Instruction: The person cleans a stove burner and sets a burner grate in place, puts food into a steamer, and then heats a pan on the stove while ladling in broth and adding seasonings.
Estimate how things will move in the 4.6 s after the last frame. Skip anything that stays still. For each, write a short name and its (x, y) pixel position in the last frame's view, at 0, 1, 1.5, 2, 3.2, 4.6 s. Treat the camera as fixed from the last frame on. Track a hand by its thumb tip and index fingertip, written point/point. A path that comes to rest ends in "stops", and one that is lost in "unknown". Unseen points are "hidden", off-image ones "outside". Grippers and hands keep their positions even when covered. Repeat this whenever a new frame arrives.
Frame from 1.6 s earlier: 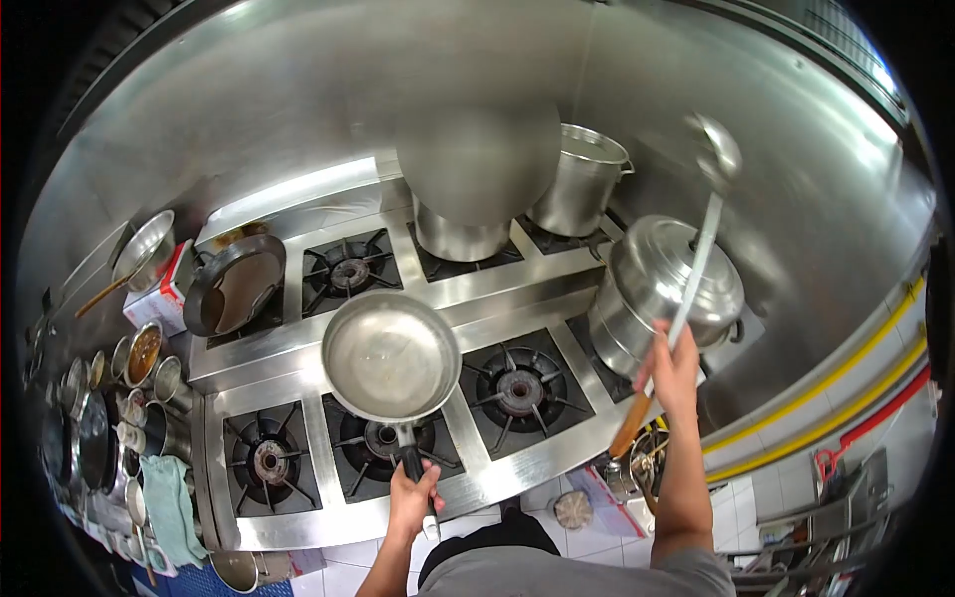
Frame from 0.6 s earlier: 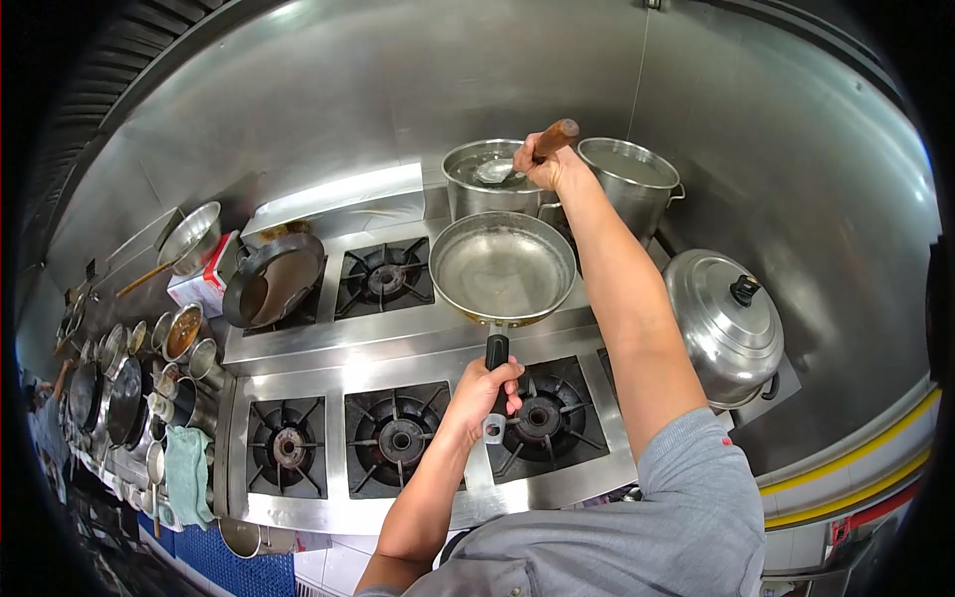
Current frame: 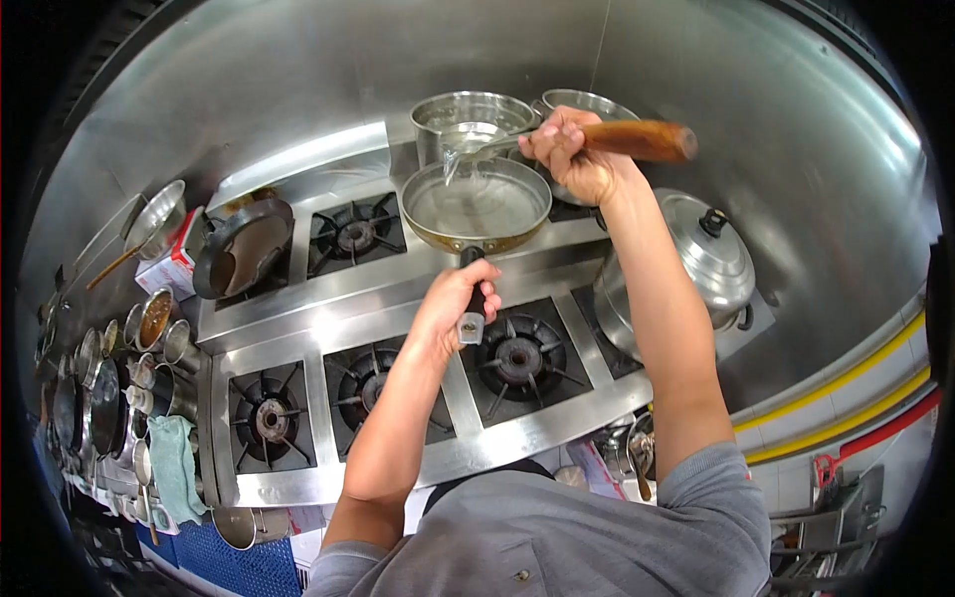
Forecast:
steel frying pan with black handle: (476, 206) (482, 196) (484, 193) (477, 202) (487, 218) (424, 371)
steel ladle with wooden handle: (545, 140) (498, 126) (510, 94) (556, 184) (503, 110) (466, 415)
left hand: (495, 271)/(488, 278) (502, 269)/(499, 276) (502, 259)/(498, 270) (503, 261)/(503, 265) (530, 312)/(521, 305) (434, 481)/(427, 472)
right hand: (552, 123)/(524, 134) (499, 126)/(501, 134) (512, 73)/(520, 82) (563, 174)/(547, 183) (502, 92)/(500, 102) (487, 450)/(481, 446)

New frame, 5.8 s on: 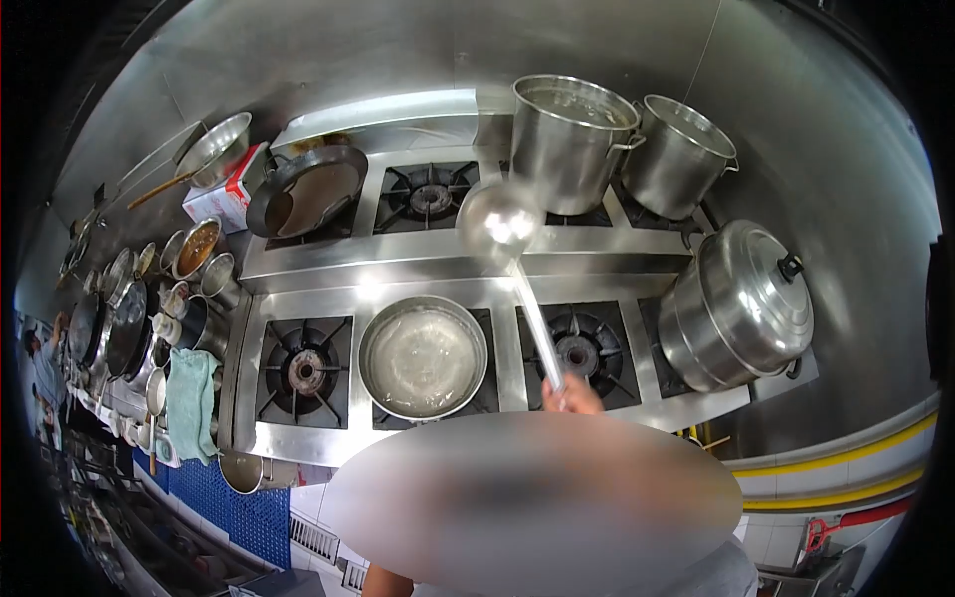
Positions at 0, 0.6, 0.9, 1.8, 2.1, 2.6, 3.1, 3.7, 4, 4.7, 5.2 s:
steel ladle with wooden handle: (531, 310) (617, 114) (626, 100) (523, 325) (487, 425) (490, 423) (460, 447) (433, 459) (402, 459) hidden hidden
light green cloth: (191, 403) (191, 403) (191, 403) (191, 403) (191, 403) (191, 403) (191, 403) (191, 403) (191, 403) (193, 413) (160, 447)
left hand: (428, 462)/(438, 460) (450, 557)/(457, 562) (435, 535)/(435, 540) (417, 546)/(417, 551) (423, 569)/(424, 571) outside outside/(412, 593) (338, 591)/(343, 585) (246, 555)/(249, 551) (176, 454)/(161, 444) (153, 490)/(147, 483)
right hand: (556, 387)/(551, 388) (610, 112)/(604, 120) (631, 84)/(616, 95) (594, 284)/(549, 301) (511, 410)/(495, 416) (510, 431)/(503, 414) (464, 444)/(470, 441) (448, 444)/(455, 446) (342, 409)/(346, 387) (166, 389)/(160, 385) (140, 438)/(133, 437)

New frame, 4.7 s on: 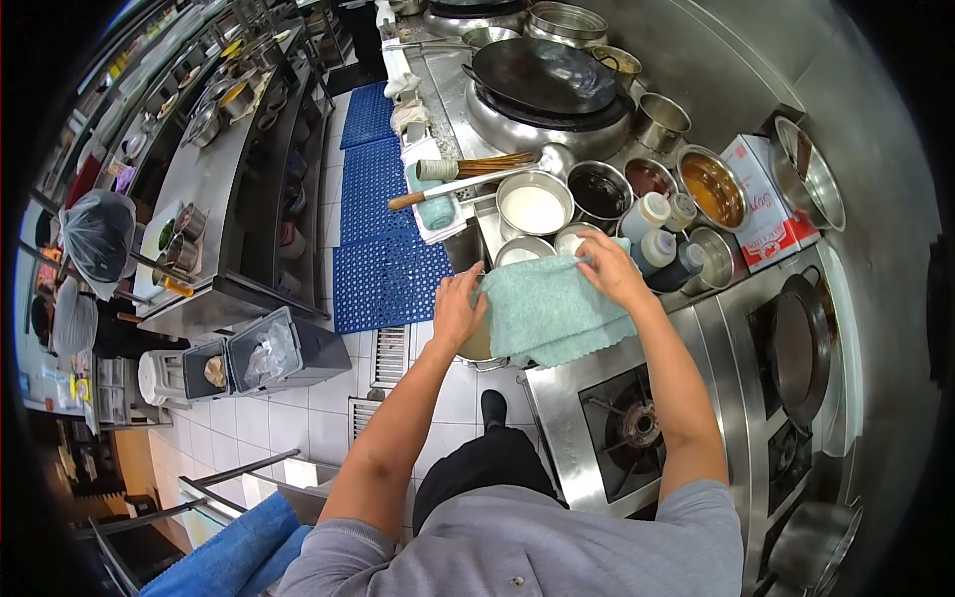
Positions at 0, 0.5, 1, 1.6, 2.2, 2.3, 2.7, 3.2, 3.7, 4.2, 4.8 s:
light green cloth: (557, 307) (544, 381) outside hidden hidden hidden hidden hidden hidden hidden hidden
white paper napkin: hidden hidden hidden hidden hidden hidden outside (150, 450) (210, 485) (141, 476) (116, 504)
left hand: (481, 298)/(479, 263) (466, 419)/(452, 367) outside unknown
right hand: (584, 268)/(586, 255) (584, 413)/(580, 398) outside unknown

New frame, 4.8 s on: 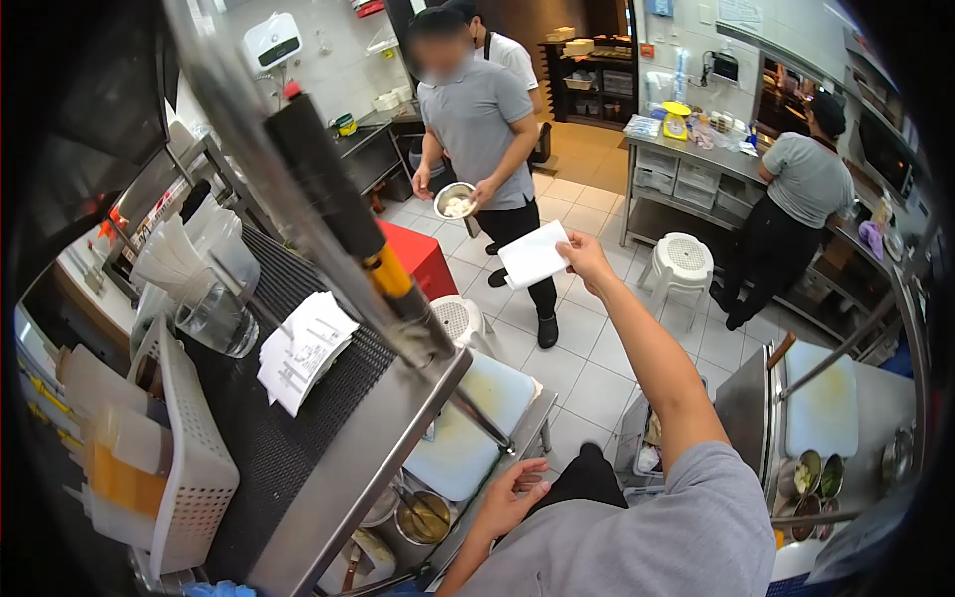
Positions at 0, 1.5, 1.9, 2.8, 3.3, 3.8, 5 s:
white paper napkin: (534, 254) (464, 236) stops
left hand: (546, 485)/(544, 461) (534, 348)/(528, 340) (541, 325)/(537, 318) unknown
right hand: (557, 245)/(556, 245) (579, 323)/(578, 323) (615, 343)/(617, 344) (637, 358)/(639, 362) (640, 368)/(642, 365) (643, 371)/(644, 372) (641, 388)/(644, 379)

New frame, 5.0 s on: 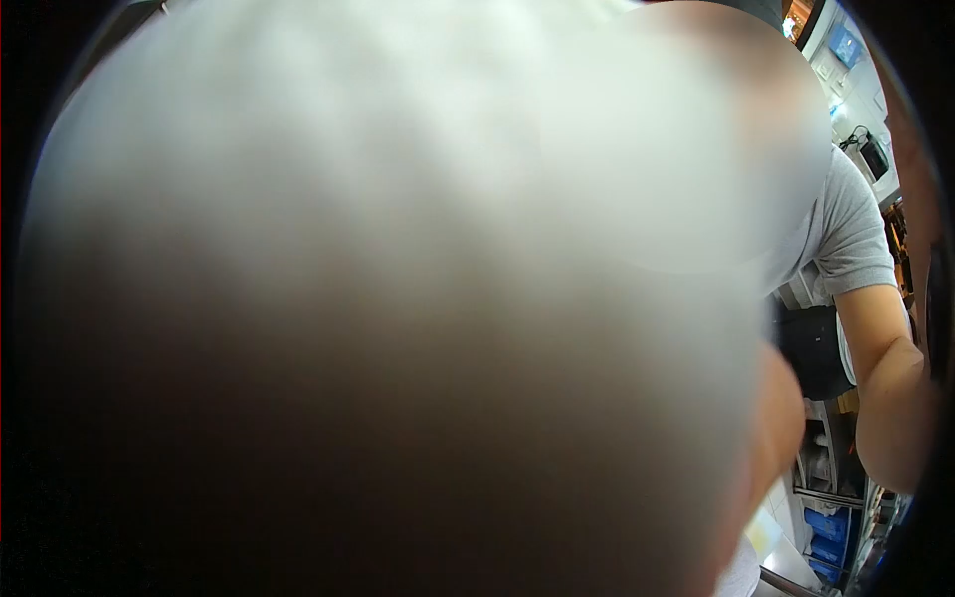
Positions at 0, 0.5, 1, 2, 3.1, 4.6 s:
right hand: (598, 425)/(607, 415) (610, 427)/(615, 415) (628, 419)/(635, 410) (616, 365)/(618, 368) (612, 424)/(612, 428) (600, 423)/(604, 422)

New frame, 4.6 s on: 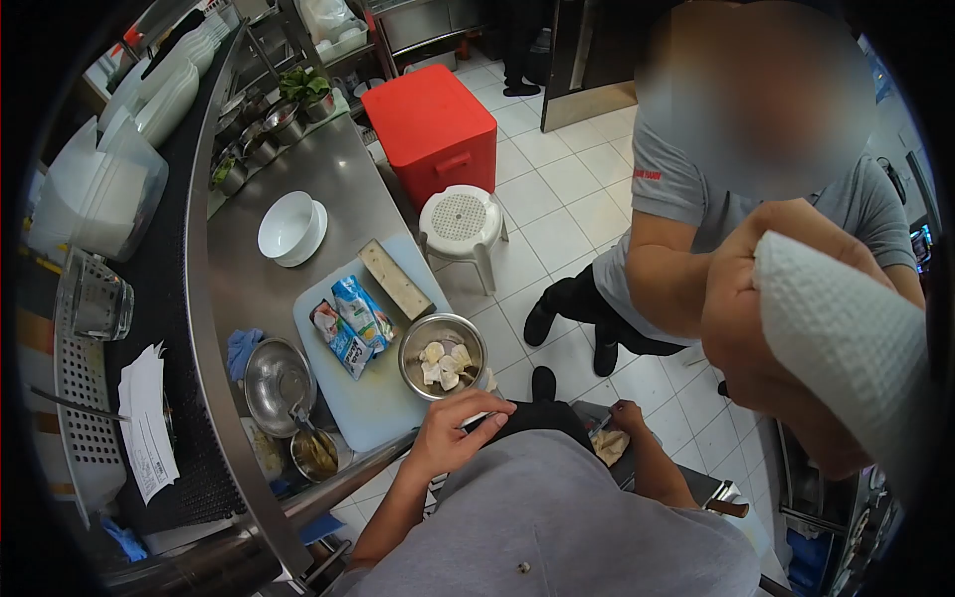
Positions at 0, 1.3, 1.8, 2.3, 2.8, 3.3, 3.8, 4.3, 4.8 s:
knotted blue towel: (125, 542) (125, 542) (193, 546) (191, 518) (197, 512) (235, 509) (235, 509) hidden hidden
left hand: (497, 420)/(503, 409) (294, 540)/(286, 548) (199, 524)/(185, 546) (228, 558)/(211, 549) (233, 558)/(225, 550) (205, 560)/(204, 556) (177, 545)/(185, 529) (161, 513)/(171, 511) (158, 498)/(163, 492)
right hand: (607, 411)/(611, 411) (490, 462)/(490, 456) (301, 562)/(297, 552) (271, 563)/(251, 541) (297, 549)/(286, 544) (229, 552)/(229, 549) (82, 282)/(83, 274) (159, 126)/(162, 112) (145, 347)/(148, 338)

